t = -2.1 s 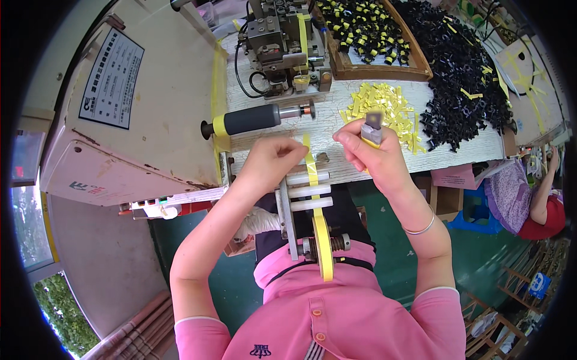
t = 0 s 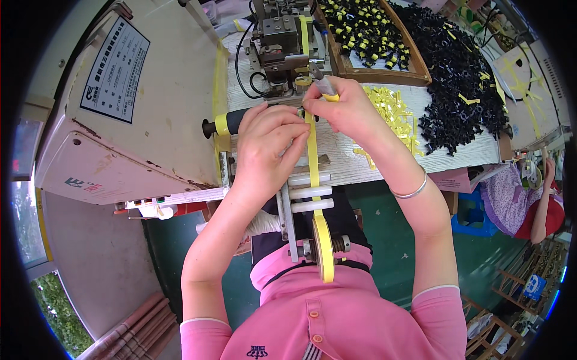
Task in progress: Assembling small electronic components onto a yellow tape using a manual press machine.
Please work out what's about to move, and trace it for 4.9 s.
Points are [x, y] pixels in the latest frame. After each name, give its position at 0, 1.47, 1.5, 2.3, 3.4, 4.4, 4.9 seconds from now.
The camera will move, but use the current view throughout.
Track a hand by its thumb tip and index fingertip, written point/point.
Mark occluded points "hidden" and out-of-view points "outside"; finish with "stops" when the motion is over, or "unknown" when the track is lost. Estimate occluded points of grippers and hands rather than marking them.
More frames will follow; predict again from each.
yellow utility knife: [326, 88] [360, 95] [362, 97] [350, 106] [339, 114] [335, 155] [324, 153]
left hand: [301, 136]/[304, 130] [303, 116]/[298, 110] [302, 116]/[298, 111] [303, 114]/[298, 109] [299, 123]/[303, 114] [302, 114]/[299, 113] [302, 111]/[299, 111]
right hand: [305, 104]/[307, 104] [326, 95]/[327, 96] [331, 91]/[331, 95] [323, 106]/[322, 105] [320, 111]/[321, 110] [324, 141]/[317, 151] [313, 138]/[312, 154]

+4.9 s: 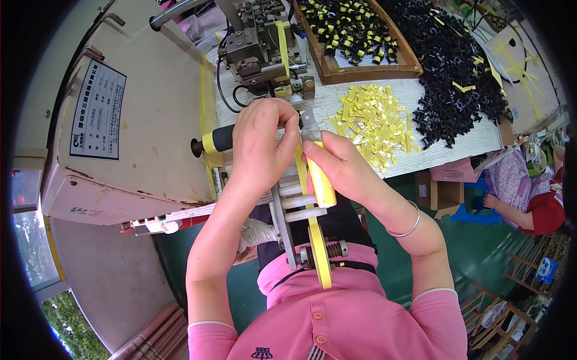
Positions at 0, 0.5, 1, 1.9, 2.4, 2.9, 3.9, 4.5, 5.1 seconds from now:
yellow utility knife: [316, 157] [307, 163] [345, 140] [376, 94] [375, 90] [378, 86] [371, 128] [366, 139] [347, 136]
short yellow tape strip: hidden hidden hidden hidden hidden hidden [339, 143] [319, 142] [315, 141]
left hand: [289, 117]/[286, 118] [288, 120]/[286, 117] [284, 114]/[283, 108] [284, 142]/[290, 136] [288, 145]/[295, 140] [289, 147]/[295, 141] [322, 145]/[336, 132] [314, 141]/[313, 138] [270, 117]/[269, 108]
right hand: [302, 145]/[305, 159] [295, 144]/[295, 160] [339, 126]/[328, 130] [372, 99]/[372, 87] [373, 97]/[372, 84] [375, 91]/[376, 81] [349, 129]/[341, 128] [333, 143]/[331, 132] [317, 147]/[316, 143]

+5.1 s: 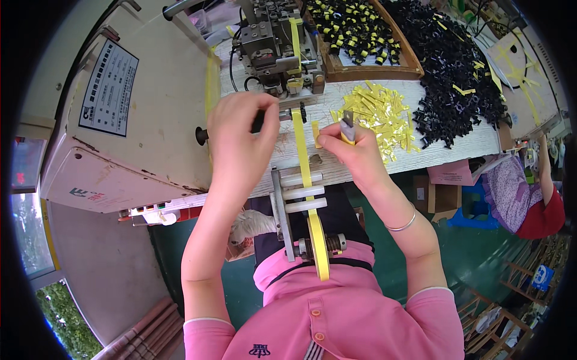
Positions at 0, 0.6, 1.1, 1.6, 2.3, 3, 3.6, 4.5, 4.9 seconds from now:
yellow utility knife: [347, 131] [328, 127] [332, 129] [343, 126] [338, 125] [336, 125] [324, 159] [355, 129] [328, 124]
short yellow tape strip: [316, 135] [302, 128] [301, 128] hidden hidden hidden hidden hidden hidden
left hand: [273, 109]/[273, 100] [280, 120]/[284, 106] [280, 119]/[284, 106] [280, 108]/[275, 110] [296, 116]/[292, 111] [301, 122]/[299, 113] [296, 120]/[292, 116] [272, 129]/[262, 122] [296, 136]/[295, 103]
right hand: [318, 142]/[317, 137] [303, 136]/[299, 133] [304, 138]/[300, 134] [316, 127]/[310, 124] [319, 118]/[319, 119] [315, 120]/[319, 117] [313, 146]/[314, 158] [350, 137]/[340, 133] [340, 135]/[330, 120]

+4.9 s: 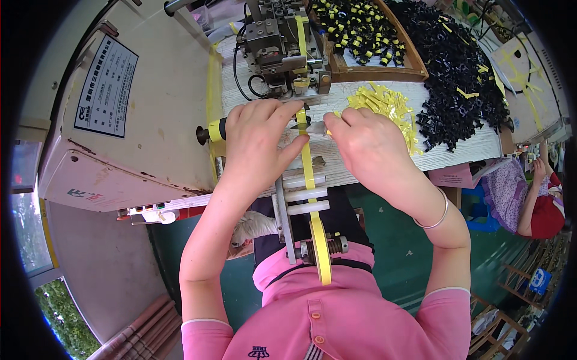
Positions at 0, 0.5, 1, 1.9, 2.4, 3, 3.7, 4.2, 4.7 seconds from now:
yellow utility knife: [332, 126] [356, 121] [306, 135] [423, 82] [341, 109] [334, 108] [320, 56] [342, 29] [334, 24]
small black bobbin: hidden hidden hidden [418, 100] [304, 105] [303, 113] stops
left hand: [299, 138]/[299, 105] [299, 125]/[298, 107] [266, 128]/[265, 110] [268, 125]/[267, 112] [307, 125]/[296, 104] [303, 123]/[298, 105] [301, 121]/[294, 110] stops
right hand: [344, 137]/[334, 122] [361, 129]/[360, 122] [317, 133]/[304, 108] [413, 91]/[419, 91] [317, 99]/[316, 102] [308, 116]/[308, 112] [312, 60]/[319, 60] [313, 23]/[308, 17] [302, 20]/[299, 17]

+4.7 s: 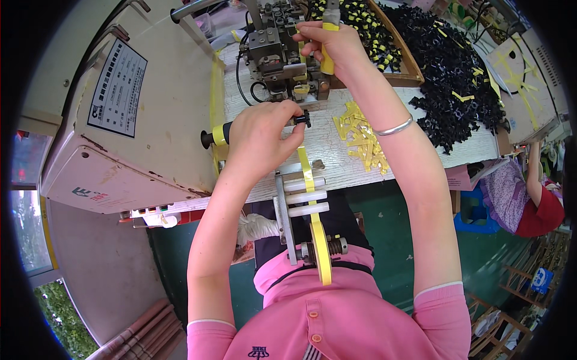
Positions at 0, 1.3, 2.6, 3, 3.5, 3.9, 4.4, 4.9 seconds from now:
yellow utility knife: [330, 31] [338, 46] [338, 123] [327, 101] [340, 109] [329, 106] [338, 111] [334, 112]
right hand: [299, 29]/[296, 26] [312, 45]/[308, 48] [312, 126]/[309, 128] [306, 103]/[305, 101] [320, 112]/[320, 109] [309, 107]/[311, 101] [320, 111]/[321, 110] [316, 113]/[320, 113]

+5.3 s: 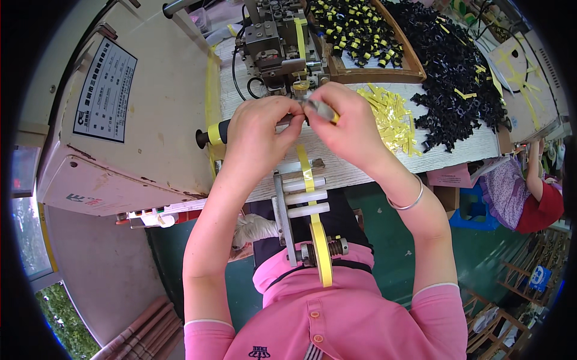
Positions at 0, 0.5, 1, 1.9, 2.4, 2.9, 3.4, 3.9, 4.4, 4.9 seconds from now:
yellow utility knife: [324, 111] [331, 111] [410, 324] [407, 333] [416, 313] [389, 321] [389, 337] [390, 336] [402, 327] [448, 322]
left hand: [298, 119]/[294, 114] [304, 110]/[298, 102] [302, 113]/[292, 112] [303, 112]/[293, 112] [301, 114]/[293, 113] [300, 115]/[292, 114] [299, 115]/[292, 113] [302, 114]/[294, 113] stops
right hand: [311, 109]/[315, 106] [314, 106]/[317, 100] [514, 326]/[507, 319] [529, 309]/[519, 317] [521, 328]/[507, 335] [518, 336]/[501, 344] [514, 343]/[497, 350] outside outside outside

